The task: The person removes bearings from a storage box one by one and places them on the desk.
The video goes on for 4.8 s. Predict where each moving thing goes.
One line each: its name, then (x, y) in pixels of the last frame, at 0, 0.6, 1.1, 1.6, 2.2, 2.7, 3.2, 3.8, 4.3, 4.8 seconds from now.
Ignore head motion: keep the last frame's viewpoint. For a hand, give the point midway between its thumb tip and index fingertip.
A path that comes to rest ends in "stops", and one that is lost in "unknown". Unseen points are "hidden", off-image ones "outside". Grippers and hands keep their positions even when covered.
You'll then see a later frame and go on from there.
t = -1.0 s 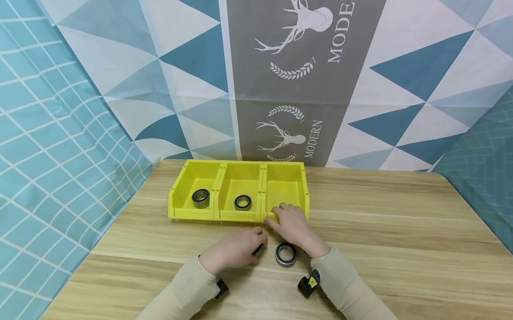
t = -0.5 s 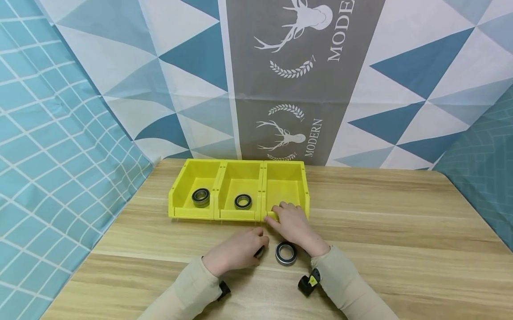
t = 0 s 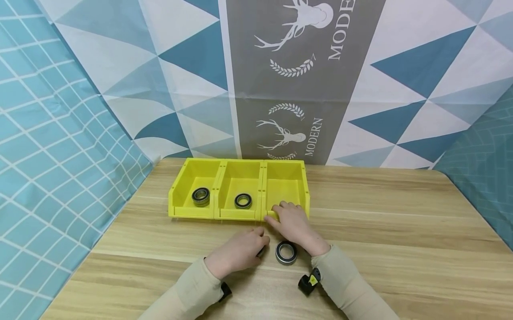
left hand: (257, 257) (258, 254) (258, 256) (259, 255) (259, 254) (259, 253) (261, 252) (260, 233) (241, 201) (242, 197)

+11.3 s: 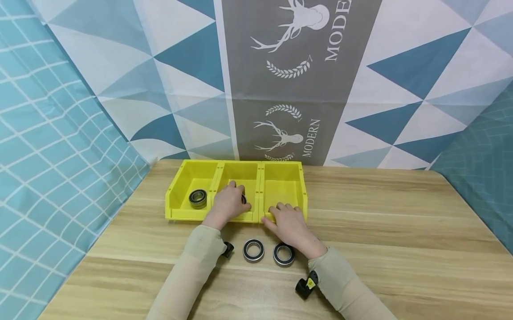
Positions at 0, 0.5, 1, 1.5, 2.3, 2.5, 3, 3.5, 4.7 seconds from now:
black and silver ball bearing: (242, 199) (240, 198) (239, 203) (236, 212) (241, 227) (239, 230) (237, 238) (236, 241) (238, 244)
left hand: (241, 201) (241, 201) (240, 207) (236, 216) (240, 234) (239, 238) (234, 246) stops

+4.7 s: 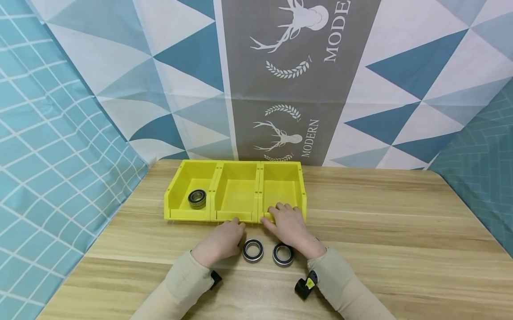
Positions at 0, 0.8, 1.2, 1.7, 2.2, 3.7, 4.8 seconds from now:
left hand: (233, 246) (234, 247) (234, 247) (233, 247) (233, 248) (192, 188) (201, 192)

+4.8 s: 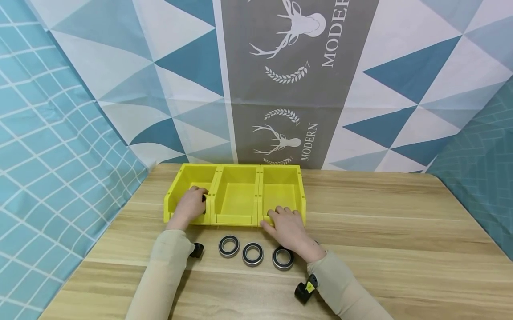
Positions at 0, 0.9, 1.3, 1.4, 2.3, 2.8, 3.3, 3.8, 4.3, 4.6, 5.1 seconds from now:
left hand: (201, 195) (198, 199) (197, 199) (197, 200) (195, 200) (193, 201) stops

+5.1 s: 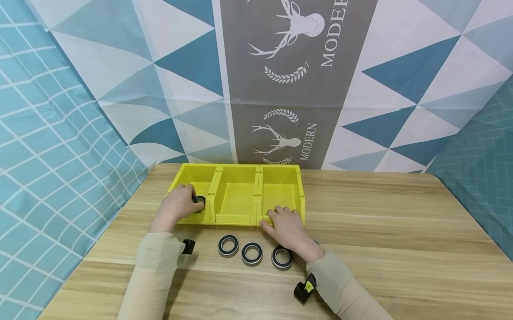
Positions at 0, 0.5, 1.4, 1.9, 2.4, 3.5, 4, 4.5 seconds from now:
black and silver ball bearing: (193, 198) (193, 200) (193, 206) (193, 215) (198, 222) (208, 234) (209, 239) (211, 244)
left hand: (190, 203) (190, 206) (191, 211) (190, 222) (196, 230) (204, 244) (205, 249) (207, 248)

